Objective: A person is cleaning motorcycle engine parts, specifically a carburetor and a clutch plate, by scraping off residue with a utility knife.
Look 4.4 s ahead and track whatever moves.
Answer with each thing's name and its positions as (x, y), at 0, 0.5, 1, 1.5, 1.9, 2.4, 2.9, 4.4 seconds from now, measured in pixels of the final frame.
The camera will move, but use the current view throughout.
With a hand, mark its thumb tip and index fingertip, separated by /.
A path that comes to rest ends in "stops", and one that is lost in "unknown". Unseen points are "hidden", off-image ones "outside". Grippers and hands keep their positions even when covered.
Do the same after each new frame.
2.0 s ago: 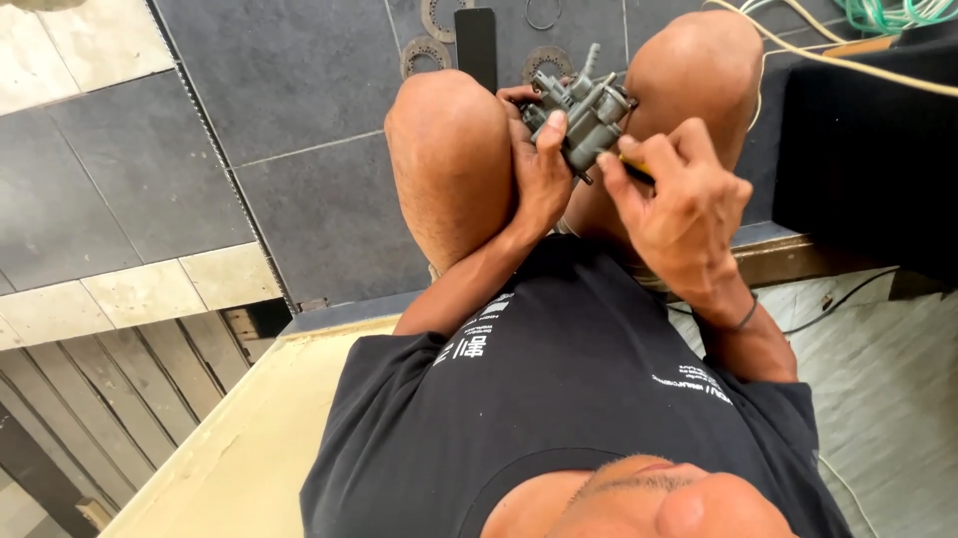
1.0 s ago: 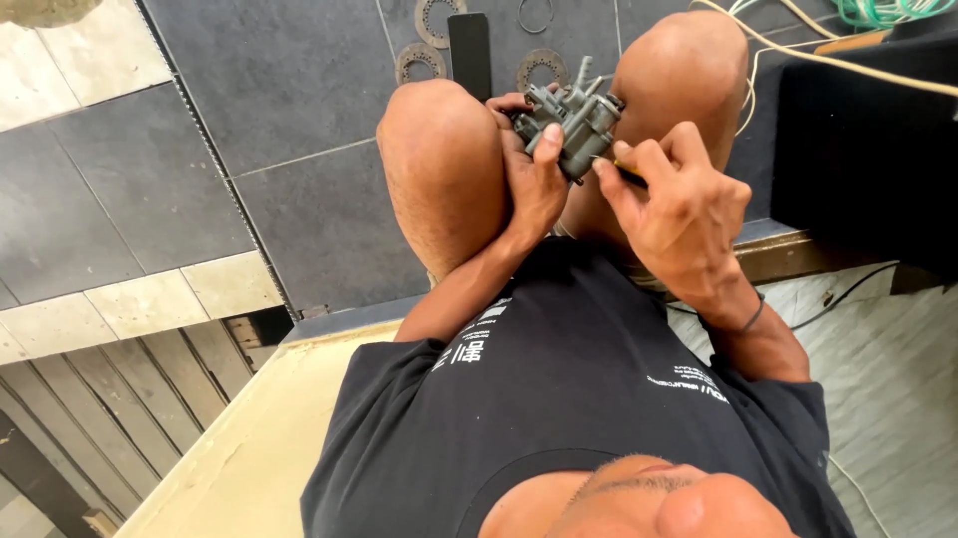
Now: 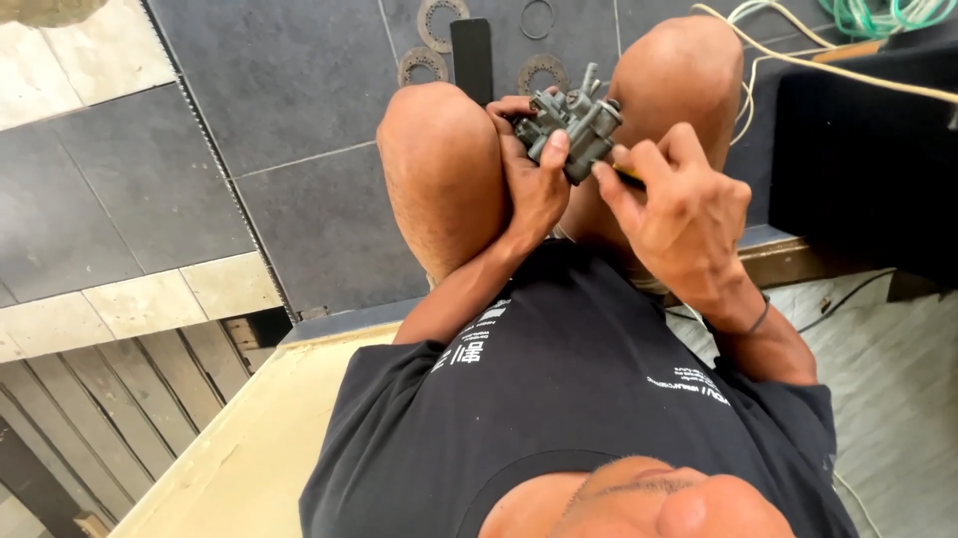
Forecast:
grey metal carburetor: (572, 127) (573, 124) (571, 120) (573, 123) (573, 127) (572, 128) (558, 125) outside
yellow utility knife: (629, 176) (642, 156) (628, 176) (644, 163) (636, 169) (638, 164) (655, 173) (748, 131)
left hand: (558, 136)/(533, 111) (559, 137)/(533, 112) (556, 136)/(534, 109) (556, 137)/(533, 111) (557, 139)/(534, 114) (560, 141)/(536, 115) (556, 130)/(514, 107) outside
right hand: (610, 156)/(632, 148) (615, 148)/(635, 139) (610, 160)/(631, 149) (615, 152)/(636, 143) (617, 151)/(637, 142) (615, 157)/(638, 149) (609, 161)/(633, 155) (726, 123)/outside

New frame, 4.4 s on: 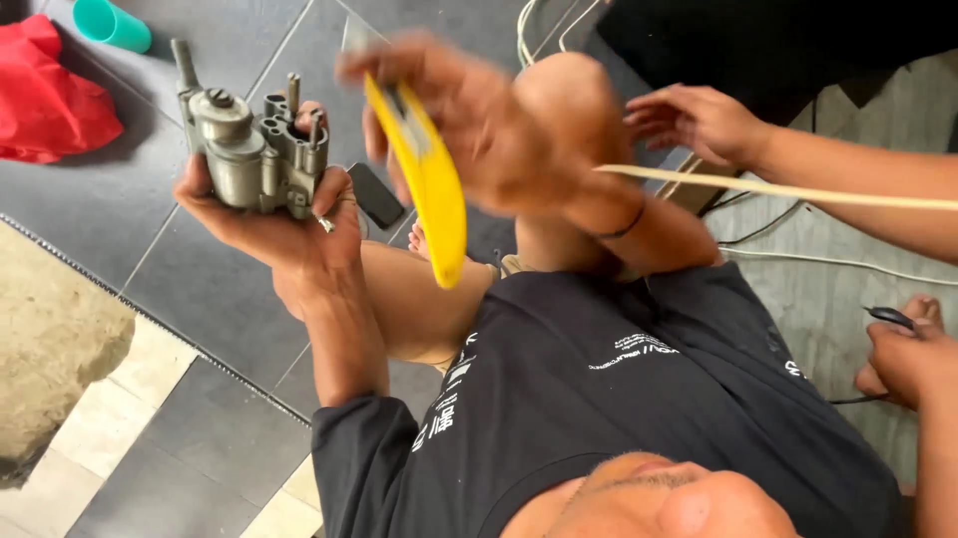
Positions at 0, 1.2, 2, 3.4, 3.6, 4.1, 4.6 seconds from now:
grey metal carburetor: (254, 149) (201, 224) (210, 233) (298, 188) (347, 172) (382, 162) (385, 161)
yellow utility knife: (416, 161) (455, 302) (444, 276) (424, 261) (462, 283) (481, 226) (471, 241)
left hand: (194, 159)/(231, 104) (164, 251)/(170, 185) (173, 264)/(173, 203) (262, 212)/(236, 165) (314, 192)/(294, 152) (344, 177)/(337, 147) (352, 176)/(344, 145)
right hand: (404, 165)/(363, 78) (394, 334)/(370, 314) (383, 308)/(376, 269) (174, 234)/(212, 213) (363, 265)/(397, 254) (408, 196)/(431, 186) (391, 206)/(414, 211)

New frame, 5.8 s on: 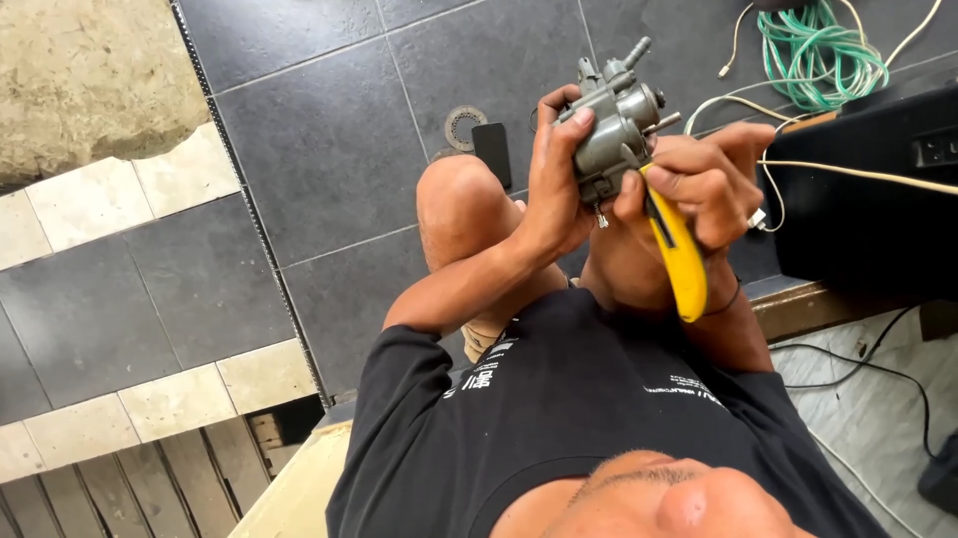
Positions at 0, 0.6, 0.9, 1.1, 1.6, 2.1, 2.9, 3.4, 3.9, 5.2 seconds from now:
grey metal carburetor: (612, 129) (621, 129) (619, 130) (620, 128) (628, 128) (629, 127) (634, 129) (632, 130) (626, 131) (625, 135)
yellow utility knife: (672, 242) (671, 243) (670, 249) (677, 246) (671, 256) (692, 242) (700, 244) (681, 254) (683, 257) (697, 260)
left hand: (581, 124)/(585, 95) (584, 122)/(604, 101) (584, 120)/(603, 99) (585, 120)/(605, 101) (593, 109)/(603, 97) (598, 105)/(608, 95) (604, 106)/(608, 94) (606, 109)/(604, 92) (601, 115)/(597, 93) (602, 119)/(589, 96)
right hand: (614, 172)/(643, 195) (610, 174)/(636, 192) (618, 171)/(643, 188) (621, 170)/(645, 186) (614, 180)/(638, 186) (621, 169)/(649, 187) (636, 175)/(664, 181) (628, 176)/(655, 184) (634, 177)/(657, 187) (633, 171)/(660, 196)

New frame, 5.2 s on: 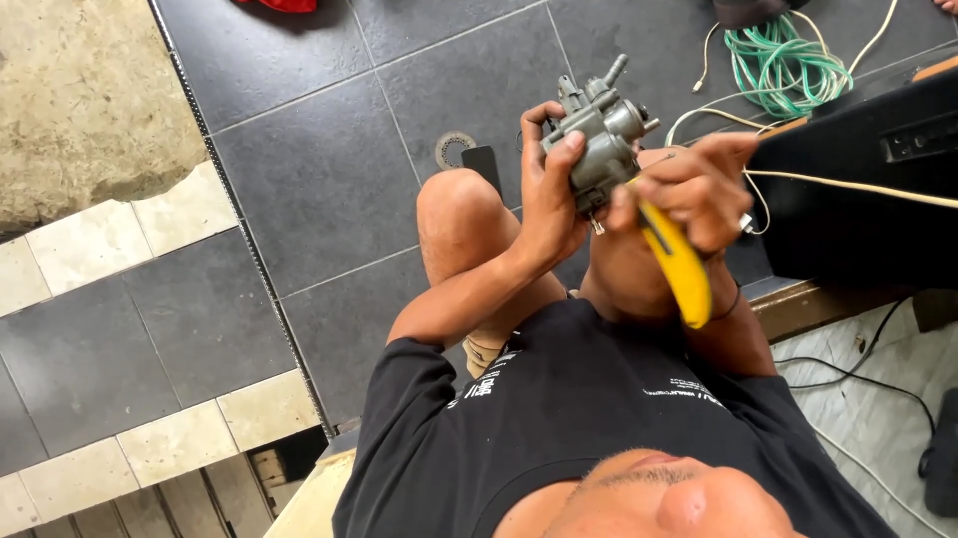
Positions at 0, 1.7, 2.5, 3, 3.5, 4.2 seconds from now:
grey metal carburetor: (599, 142) (383, 160) (332, 200) (316, 197) (394, 181) (400, 186)
yellow utility knife: (672, 254) hidden (545, 190) (546, 186) (587, 144) (788, 96)
dark toothed steel clutch plate: hidden (538, 158) (516, 140) (522, 164) (529, 120) (741, 9)
left hand: (576, 127)/(564, 108) (333, 170)/(375, 115) (292, 202)/(337, 146) (303, 212)/(243, 154) (410, 189)/(376, 173) (411, 195)/(380, 176)

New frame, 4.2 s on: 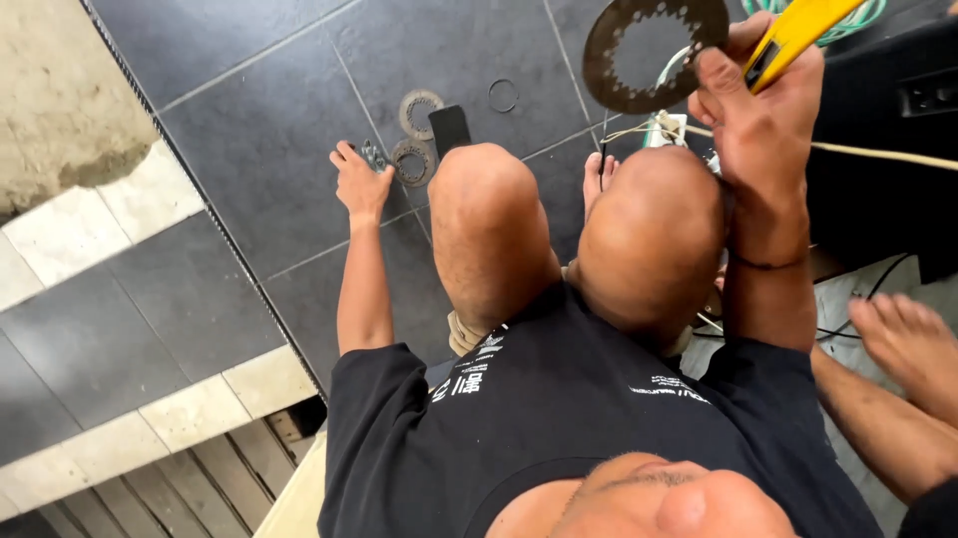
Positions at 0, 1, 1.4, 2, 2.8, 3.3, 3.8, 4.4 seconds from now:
grey metal carburetor: (373, 157) (391, 193) (391, 193) (391, 193) (391, 193) hidden hidden hidden
yellow utility knife: (796, 33) (937, 96) (906, 9) (487, 97) (470, 69) (466, 94) (463, 117) (455, 134)
dark toothed steel clutch plate: hidden (667, 58) (660, 36) (315, 87) (265, 111) (291, 100) (320, 87) (284, 95)
left hand: (387, 165)/(351, 148) (352, 91)/(299, 59) (431, 2)/outside (200, 116)/(202, 53) (173, 144)/(178, 78) unknown
right hand: (704, 58)/(724, 45) (725, 86)/(758, 60) (721, 25)/(735, 6) (515, 102)/(498, 88) (456, 79)/(461, 77) unknown

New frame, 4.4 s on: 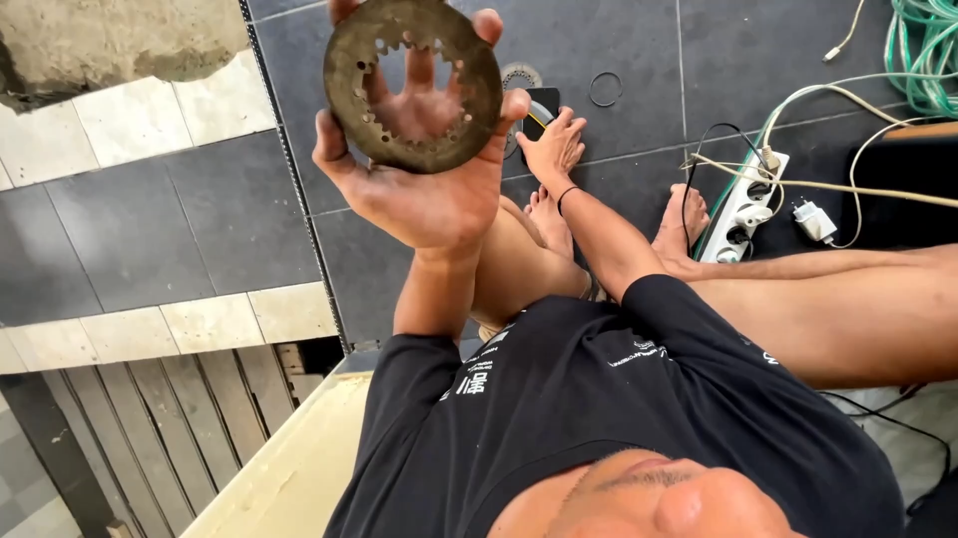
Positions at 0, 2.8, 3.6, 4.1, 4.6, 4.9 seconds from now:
yellow utility knife: (540, 115) (690, 235) (685, 254) (707, 251) (709, 258) (688, 269)
dark toothed steel clutch plate: (413, 85) hidden (596, 204) (598, 210) (601, 216) (602, 220)
right hand: (521, 134)/(562, 111) (687, 223)/(706, 208) (689, 237)/(710, 222) (696, 239)/(716, 234) (698, 253)/(717, 243) (690, 253)/(713, 240)

